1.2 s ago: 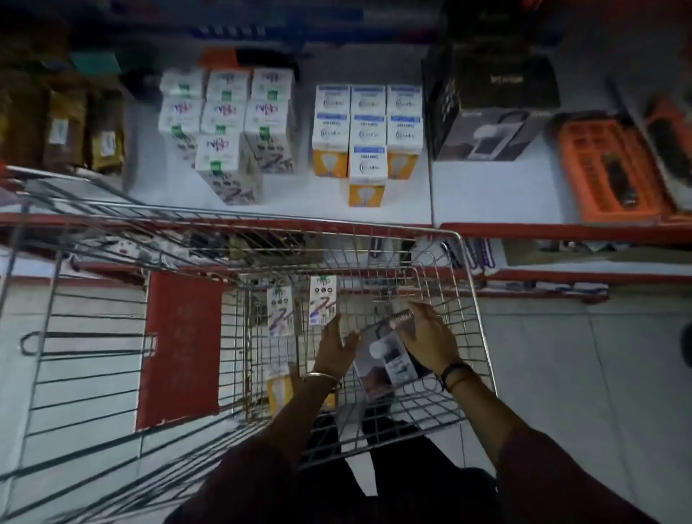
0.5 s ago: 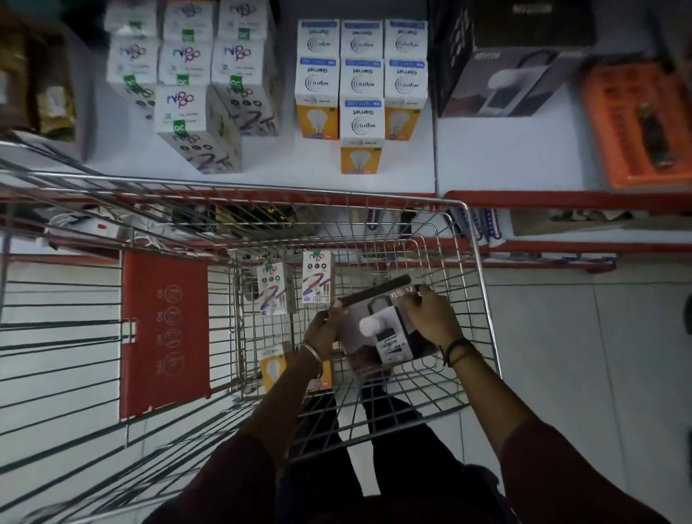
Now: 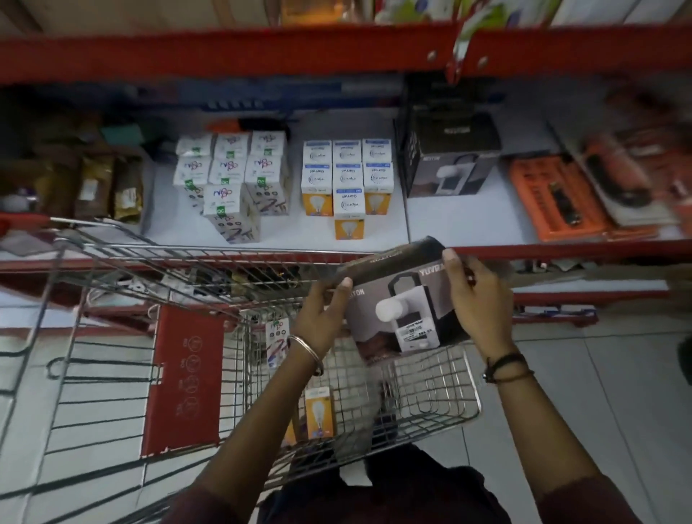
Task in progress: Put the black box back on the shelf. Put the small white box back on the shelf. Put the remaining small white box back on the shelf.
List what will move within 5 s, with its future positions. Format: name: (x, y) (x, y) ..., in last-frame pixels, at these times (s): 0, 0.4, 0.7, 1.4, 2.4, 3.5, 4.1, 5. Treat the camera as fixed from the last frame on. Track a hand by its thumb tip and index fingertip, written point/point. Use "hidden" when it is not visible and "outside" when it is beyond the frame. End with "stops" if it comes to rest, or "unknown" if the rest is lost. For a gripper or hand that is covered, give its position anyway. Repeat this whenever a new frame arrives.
black Neuton box: (402, 303) (472, 208) (468, 205) (483, 215) stops
white and yellow Wipro bulb box: (290, 430) (290, 430) (290, 430) (290, 430) (278, 415) (295, 215) (314, 207) (289, 206)
white and yellow Wipro bulb box: (319, 413) (319, 413) (319, 413) (319, 413) (309, 407) (384, 206) stops
left hand: (351, 279)/(348, 283) (446, 233)/(423, 206) (453, 221)/(435, 198) (325, 307)/(320, 302) (273, 414)/(272, 393) (289, 235)/(294, 193) (303, 226)/(312, 190) (280, 356)/(273, 311)
right hand: (452, 253)/(447, 266) (537, 191)/(533, 197) (521, 184)/(519, 192) (411, 288)/(419, 282) (309, 405)/(316, 376) (373, 228)/(390, 184) (379, 227)/(382, 189) (309, 341)/(318, 300)

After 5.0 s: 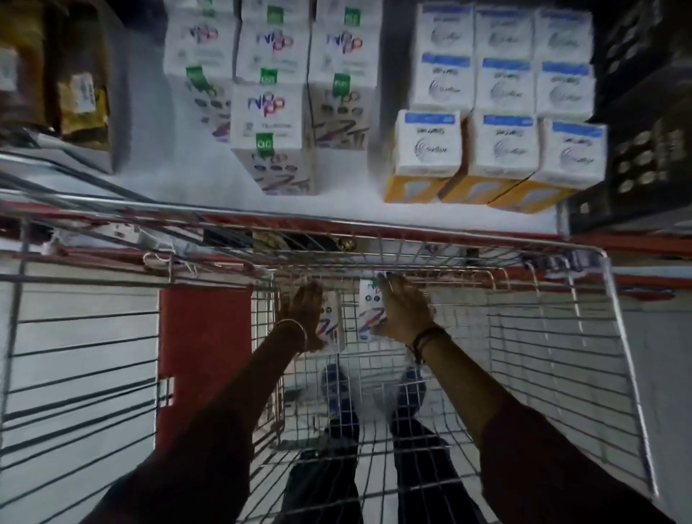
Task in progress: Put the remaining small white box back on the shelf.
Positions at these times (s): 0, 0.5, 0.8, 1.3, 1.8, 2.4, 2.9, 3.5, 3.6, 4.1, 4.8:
white and yellow Wipro bulb box: (425, 154) (425, 154) (425, 154) (425, 154) (425, 154) (425, 154) (425, 154) (425, 154) (425, 154) (425, 154) (446, 148)
white and yellow Wipro bulb box: (562, 162) (562, 162) (562, 162) (562, 162) (562, 162) (562, 162) (562, 162) (562, 162) (562, 162) (576, 150) (550, 162)
small white Nippo box: (328, 320) (325, 333) (326, 351) (268, 351) (89, 107) (195, 136) (190, 132) (210, 134) (206, 132) (196, 127) (196, 127)
small white Nippo box: (373, 309) (366, 328) (371, 345) (384, 318) (356, 90) (333, 134) stops
left hand: (325, 344)/(315, 280) (329, 342)/(313, 289) (332, 370)/(317, 333) (262, 368)/(253, 287) (94, 146)/outside (174, 160)/(185, 75) (169, 113)/(137, 107) (197, 112)/(202, 143) (194, 107)/(199, 142) (369, 186)/(380, 133) (410, 192)/(439, 127)
right hand: (369, 332)/(381, 274) (370, 354)/(376, 304) (365, 370)/(374, 330) (371, 346)/(385, 250) (336, 132)/outside (322, 166)/(330, 71) (329, 167)/(359, 87) (356, 169)/(363, 105) (353, 166)/(367, 101) (507, 186)/(558, 129) (553, 195)/(581, 125)

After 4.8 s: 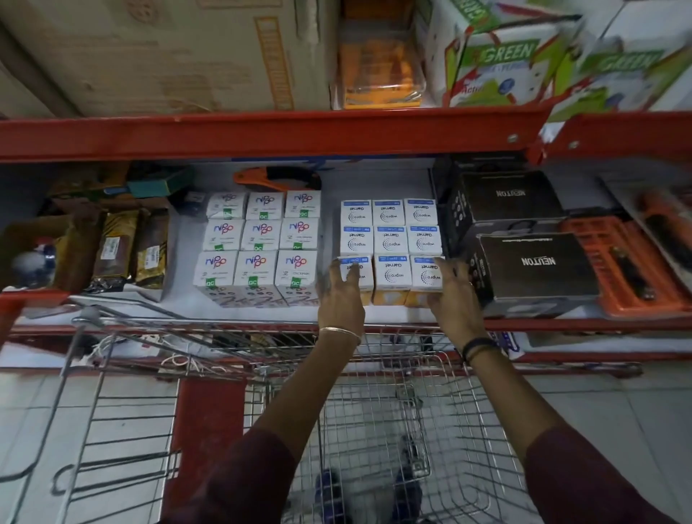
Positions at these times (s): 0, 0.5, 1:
black Neuton box: (532, 273) (532, 273) (511, 272)
left hand: (342, 303)/(354, 265) (350, 297)/(357, 265) (488, 293)/(477, 261)
right hand: (430, 299)/(434, 259) (424, 298)/(433, 261) (552, 277)/(573, 255)

